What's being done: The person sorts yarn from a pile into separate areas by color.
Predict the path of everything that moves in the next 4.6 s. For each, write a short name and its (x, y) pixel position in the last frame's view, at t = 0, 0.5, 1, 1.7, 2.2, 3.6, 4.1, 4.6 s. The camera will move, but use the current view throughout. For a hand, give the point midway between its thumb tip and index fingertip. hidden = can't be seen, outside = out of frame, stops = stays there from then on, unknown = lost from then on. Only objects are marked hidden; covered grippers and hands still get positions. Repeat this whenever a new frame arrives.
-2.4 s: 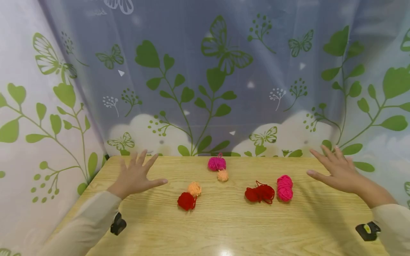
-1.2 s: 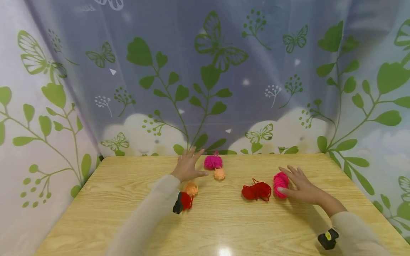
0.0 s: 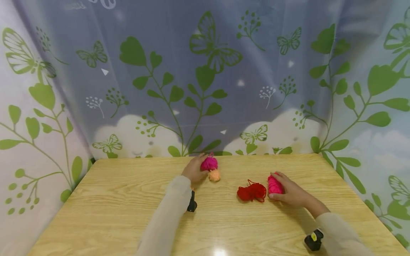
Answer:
magenta yarn ball: (209, 164) (209, 163) (209, 163) (207, 159) (207, 157) (226, 223) (228, 226) (227, 226)
left hand: (208, 162) (208, 162) (207, 162) (205, 158) (205, 157) (223, 216) (221, 216) (195, 197)

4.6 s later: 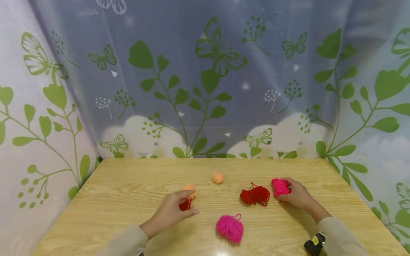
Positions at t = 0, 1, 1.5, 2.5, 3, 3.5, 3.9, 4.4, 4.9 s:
hot pink yarn skein: (280, 188) (280, 188) (280, 188) (278, 189) (261, 208) (253, 222) (251, 225) stops
left hand: (198, 197) (184, 197) stops
right hand: (275, 186) (275, 186) (275, 186) (272, 188) (255, 205) (246, 218) (244, 220) (244, 220) (247, 205)

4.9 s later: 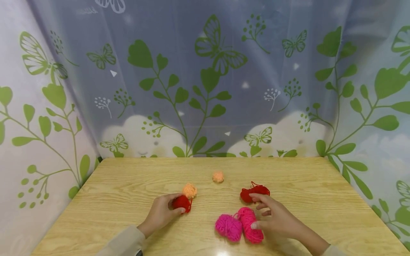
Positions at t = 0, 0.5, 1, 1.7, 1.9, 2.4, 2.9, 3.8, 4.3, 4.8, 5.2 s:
long red yarn skein: (255, 193) (255, 193) (255, 194) (254, 194) (254, 194) (254, 193) (273, 179) (295, 184) (292, 187) stops
round red yarn ball: (181, 203) (181, 204) (182, 203) (181, 204) (181, 203) (182, 204) (181, 204) (182, 203) (181, 203) (180, 204) (183, 194)
left hand: (186, 198) (185, 198) (186, 198) (186, 198) (186, 198) (185, 198) (185, 198) (186, 198) (186, 198) (185, 198) (187, 189)
right hand: (248, 204) (251, 188) (251, 185) (250, 190) (250, 191) (251, 189) (269, 177) (293, 181) (291, 185) stops

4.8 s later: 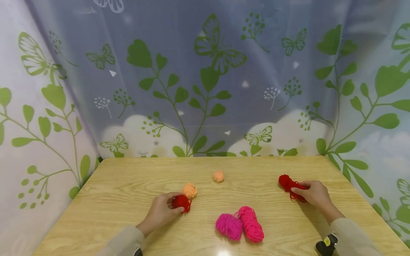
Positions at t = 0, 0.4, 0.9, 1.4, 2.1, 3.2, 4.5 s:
round red yarn ball: (181, 203) (183, 193) (216, 172) (251, 169) (278, 182) (283, 192) (283, 192)
left hand: (185, 198) (187, 189) (218, 168) (252, 164) (278, 178) (279, 185) (271, 176)

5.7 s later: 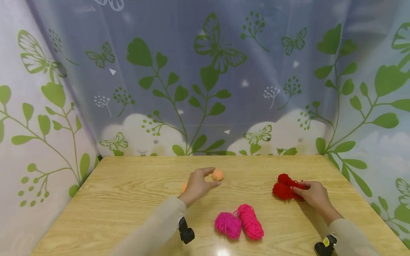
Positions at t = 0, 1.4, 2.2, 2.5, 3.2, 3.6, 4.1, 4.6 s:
left hand: (218, 172) (192, 185) stops
right hand: (291, 184) (291, 184) (290, 182) (289, 177) (253, 158) (231, 157) (219, 163) (217, 169)

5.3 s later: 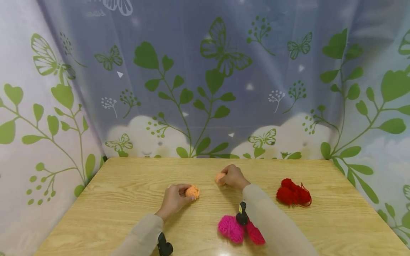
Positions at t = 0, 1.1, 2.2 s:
small peach yarn ball: (220, 178) (207, 186) (204, 194)
right hand: (220, 176) (206, 183) (204, 188)

